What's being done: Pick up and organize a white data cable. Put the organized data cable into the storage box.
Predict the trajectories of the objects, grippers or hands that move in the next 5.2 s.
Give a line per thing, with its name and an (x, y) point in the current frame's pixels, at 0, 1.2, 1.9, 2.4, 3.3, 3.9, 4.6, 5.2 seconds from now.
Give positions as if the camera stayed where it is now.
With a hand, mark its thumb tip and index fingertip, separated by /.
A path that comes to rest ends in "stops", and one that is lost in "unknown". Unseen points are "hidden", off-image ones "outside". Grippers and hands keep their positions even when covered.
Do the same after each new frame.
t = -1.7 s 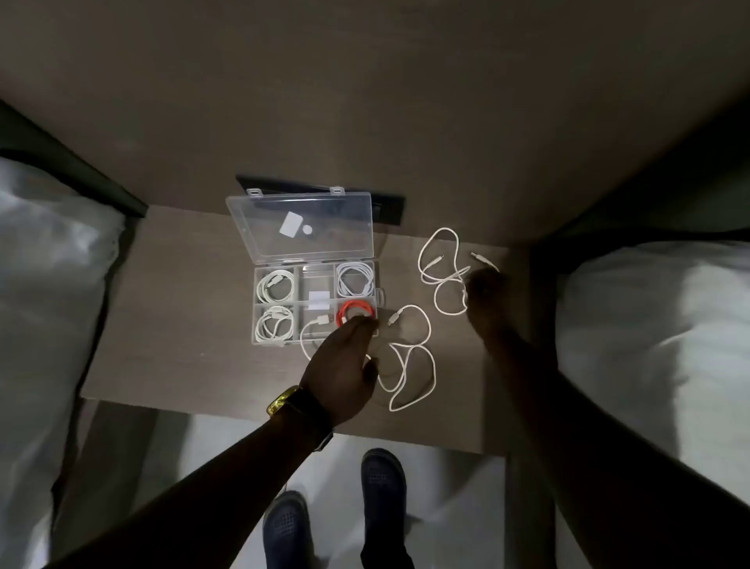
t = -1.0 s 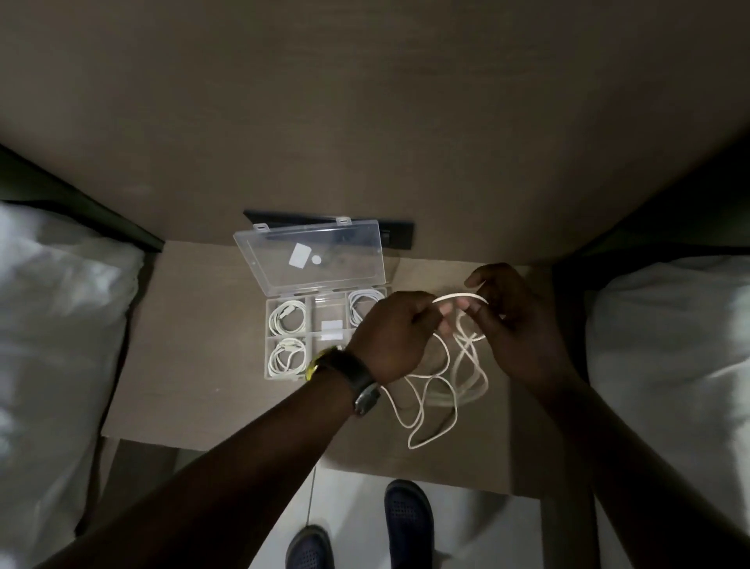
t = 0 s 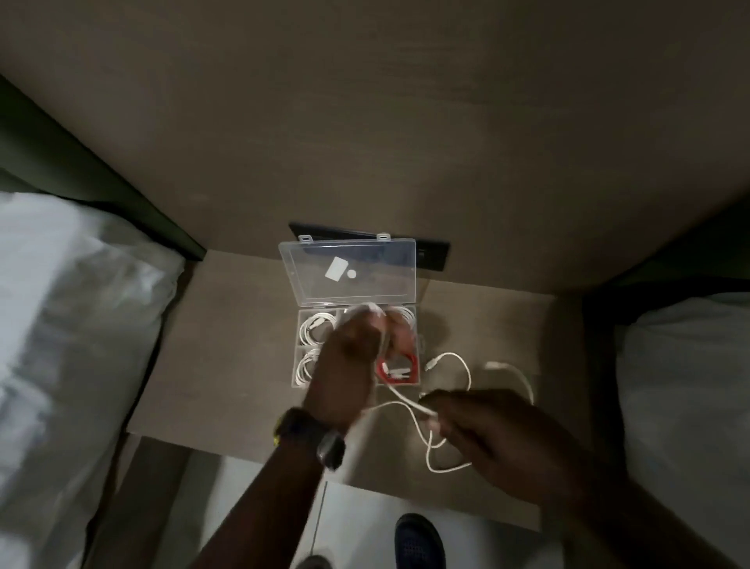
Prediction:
white data cable: (402, 395) (441, 397) (385, 358) (368, 348) (350, 323) (347, 329) stops
white data cable: (428, 422) (428, 422) (428, 422) (428, 422) (428, 422) (428, 422) (425, 401) (476, 367)
left hand: (382, 321)/(404, 336) (409, 332)/(430, 374) (349, 311)/(368, 339) (348, 330)/(355, 339) (332, 324)/(339, 310) (336, 325)/(345, 315) (341, 336)/(351, 320) (460, 365)/(472, 383)
right hand: (427, 423)/(412, 404) (429, 339)/(426, 333) (401, 374)/(388, 365) (376, 331)/(379, 346) (362, 319)/(364, 331) (352, 331)/(357, 322) (377, 422)/(379, 413) (488, 350)/(481, 349)

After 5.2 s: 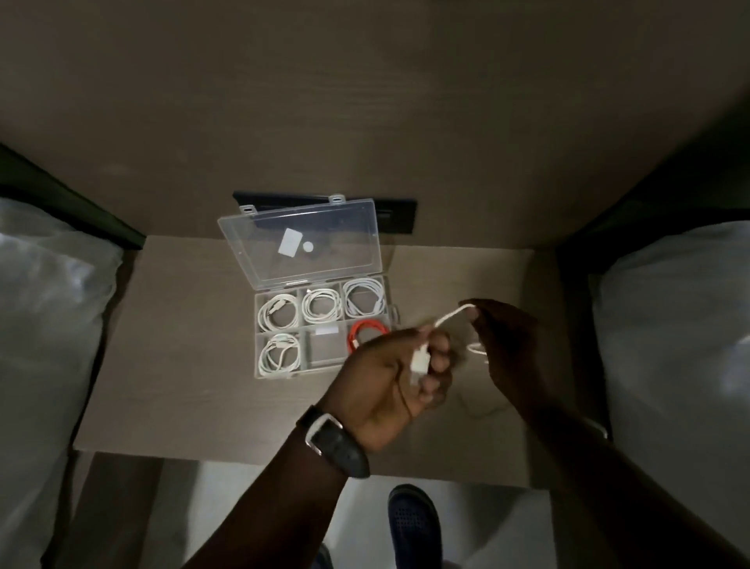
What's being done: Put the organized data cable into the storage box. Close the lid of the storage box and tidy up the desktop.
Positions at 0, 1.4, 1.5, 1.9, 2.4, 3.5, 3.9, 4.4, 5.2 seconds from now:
white data cable: (451, 323) (425, 356) (443, 369) (421, 320) (448, 336) (339, 360) (318, 344) (316, 347) (321, 341)
left hand: (434, 327)/(449, 345) (400, 253)/(430, 257) (431, 290)/(448, 303) (411, 262)/(440, 263) (422, 291)/(454, 311) (323, 333)/(351, 372) (291, 333)/(302, 330) (313, 369)/(310, 342) (324, 362)/(316, 331)
right hand: (464, 308)/(456, 309) (448, 409)/(450, 425) (486, 393)/(471, 401) (436, 393)/(442, 401) (466, 358)/(453, 374) (333, 365)/(327, 347) (309, 327)/(319, 321) (317, 329)/(323, 333) (327, 355)/(328, 338)

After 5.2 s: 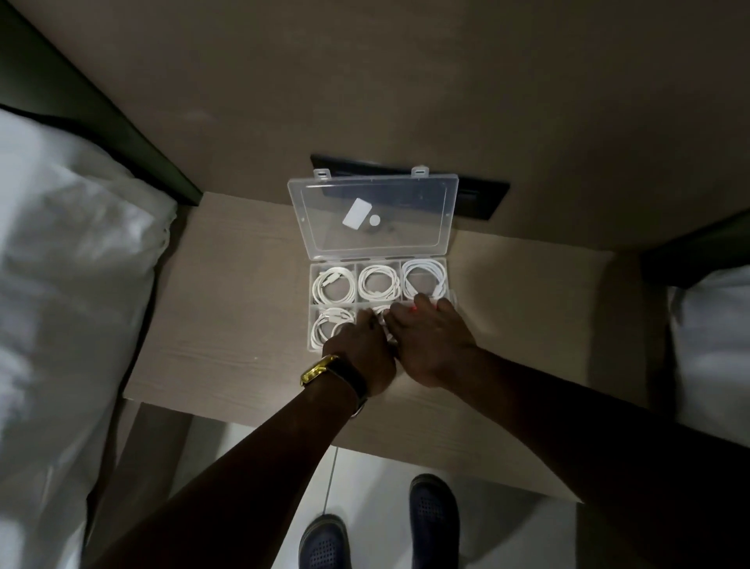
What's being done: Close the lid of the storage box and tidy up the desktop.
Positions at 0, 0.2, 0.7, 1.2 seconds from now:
clear plastic storage box with hinged lid: (377, 260) (377, 260) (375, 264) (373, 310)
left hand: (384, 346)/(375, 312) (375, 350)/(372, 315) (297, 246)/(280, 217) (330, 368)/(336, 335)
right hand: (390, 340)/(389, 321) (399, 355)/(394, 324) (451, 191)/(452, 188) (412, 344)/(418, 311)

